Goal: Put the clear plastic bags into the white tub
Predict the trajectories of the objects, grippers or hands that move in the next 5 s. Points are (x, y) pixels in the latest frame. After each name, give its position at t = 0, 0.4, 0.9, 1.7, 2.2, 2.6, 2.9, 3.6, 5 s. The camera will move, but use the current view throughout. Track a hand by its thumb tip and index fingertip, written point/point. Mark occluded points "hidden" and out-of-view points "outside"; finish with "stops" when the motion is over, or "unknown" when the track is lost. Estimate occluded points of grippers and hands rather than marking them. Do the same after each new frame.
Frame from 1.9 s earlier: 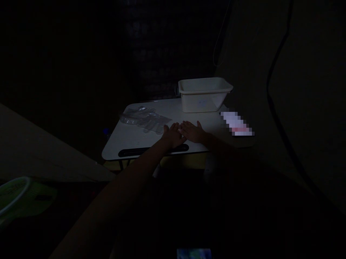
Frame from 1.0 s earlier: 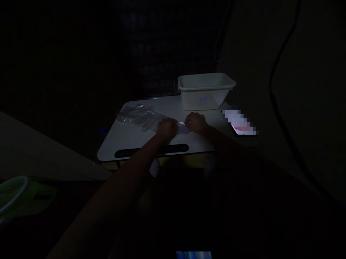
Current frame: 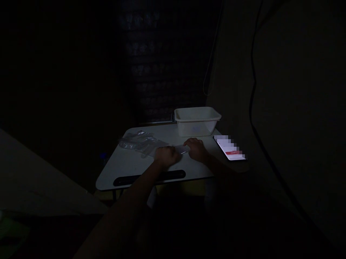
left hand: (177, 152)/(174, 153) (179, 154)/(178, 146) (183, 159)/(180, 149) (183, 159)/(181, 149) (183, 159)/(180, 149) (183, 158)/(176, 148) (183, 158)/(176, 149) (183, 159)/(180, 149) (183, 158)/(177, 147)
right hand: (191, 151)/(184, 146) (183, 150)/(180, 143) (176, 153)/(176, 148) unknown

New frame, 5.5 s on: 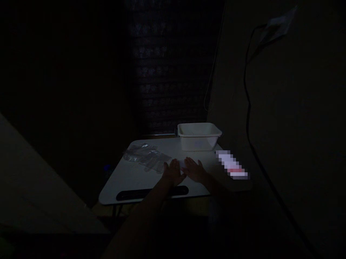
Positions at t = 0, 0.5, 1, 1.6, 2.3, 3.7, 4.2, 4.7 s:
left hand: (186, 173)/(178, 162) (180, 173)/(179, 174) (183, 170)/(183, 168) (176, 160)/(175, 155) (186, 177)/(183, 165) stops
right hand: (183, 169)/(184, 160) (190, 172)/(185, 167) (186, 167)/(184, 168) (188, 159)/(187, 155) (181, 172)/(180, 164) stops

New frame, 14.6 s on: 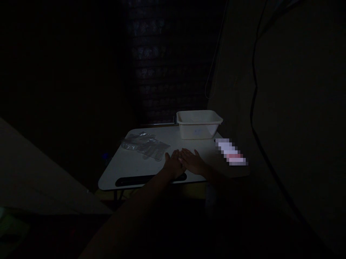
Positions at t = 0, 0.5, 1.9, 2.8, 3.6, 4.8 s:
folded clear plastic bag: hidden hidden (184, 151) (179, 153) stops
left hand: (186, 166)/(183, 154) (184, 165)/(180, 152) (184, 154)/(182, 148) (168, 145)/(166, 140) (183, 163)/(181, 152) (183, 161)/(181, 151)
right hand: (179, 159)/(179, 153) (177, 159)/(177, 151) (185, 150)/(183, 148) (189, 151)/(186, 150) (176, 157)/(178, 150) unknown

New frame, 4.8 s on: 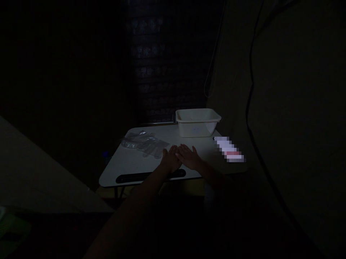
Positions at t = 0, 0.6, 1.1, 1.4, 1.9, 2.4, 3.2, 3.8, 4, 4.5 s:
left hand: (182, 159)/(180, 149) (184, 159)/(183, 150) (183, 159)/(181, 148) (182, 158)/(180, 149) (175, 157)/(172, 158) (176, 152)/(176, 153) (181, 153)/(182, 147) (183, 159)/(181, 150) stops

